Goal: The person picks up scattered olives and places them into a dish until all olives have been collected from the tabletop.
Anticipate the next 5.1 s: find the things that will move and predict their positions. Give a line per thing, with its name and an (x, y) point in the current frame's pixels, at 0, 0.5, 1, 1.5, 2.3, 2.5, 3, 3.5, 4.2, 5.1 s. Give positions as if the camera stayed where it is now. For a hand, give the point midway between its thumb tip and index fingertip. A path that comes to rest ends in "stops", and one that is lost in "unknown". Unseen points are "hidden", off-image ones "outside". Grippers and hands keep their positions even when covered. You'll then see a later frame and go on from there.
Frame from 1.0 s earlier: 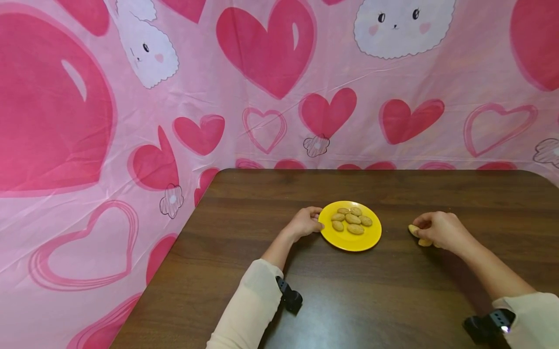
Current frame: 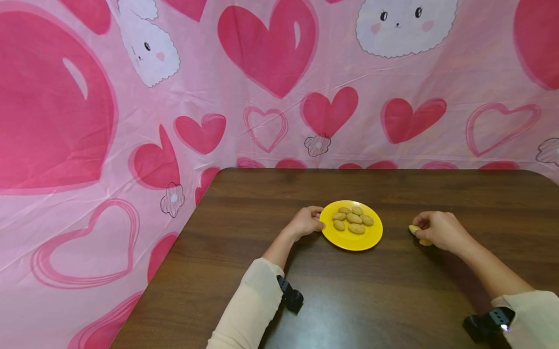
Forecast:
yellow-green olive: (415, 230) (410, 225) (400, 221) (389, 222) (370, 225) (366, 226) (354, 228) (348, 232) stops
right hand: (418, 233) (412, 228) (403, 223) (391, 223) (373, 227) (369, 228) (355, 230) (348, 233) (345, 239) (354, 233)

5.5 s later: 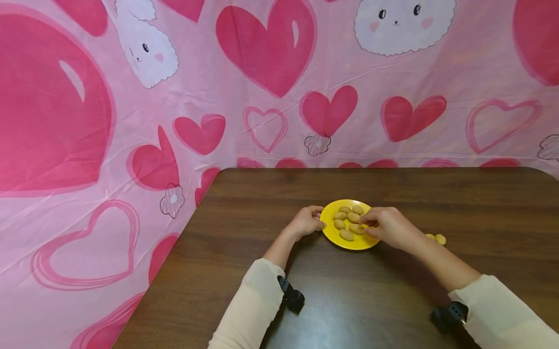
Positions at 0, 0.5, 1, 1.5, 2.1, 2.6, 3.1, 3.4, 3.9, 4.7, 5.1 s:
yellow-green olive: (440, 239) (440, 239) (440, 239) (440, 239) (440, 239) (439, 240) (440, 239) (440, 236) (433, 227) (411, 221) (399, 220)
right hand: (365, 230) (381, 227) (396, 225) (414, 224) (432, 231) (440, 240) (441, 241) (441, 237) (436, 227) (412, 221) (399, 220)

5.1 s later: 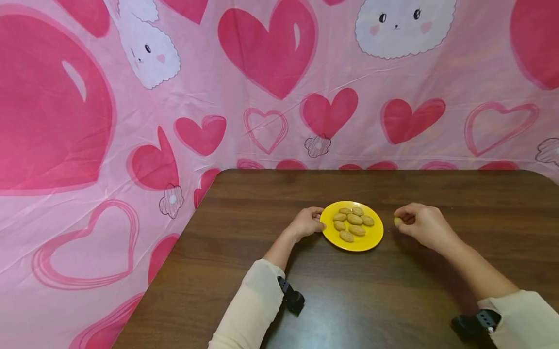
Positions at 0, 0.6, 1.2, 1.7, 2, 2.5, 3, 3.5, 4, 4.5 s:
yellow-green olive: (398, 222) (381, 225) (371, 229) stops
right hand: (399, 222) (380, 226) (372, 229) (368, 232) (369, 231) (378, 230) (391, 230) (406, 232) (422, 237) (429, 243)

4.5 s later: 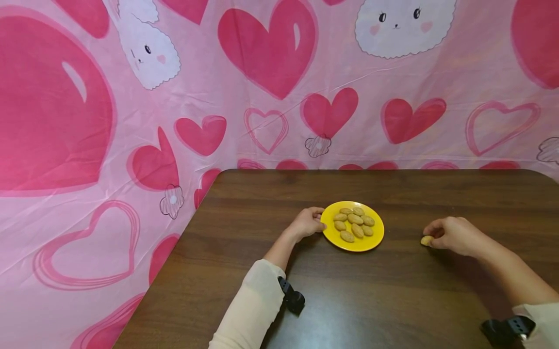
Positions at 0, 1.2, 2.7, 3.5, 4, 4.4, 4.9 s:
yellow-green olive: (427, 240) (421, 237) (386, 223) (368, 222) (353, 218) (349, 221) hidden
right hand: (429, 243) (426, 242) (390, 227) (373, 225) (358, 222) (352, 223) unknown

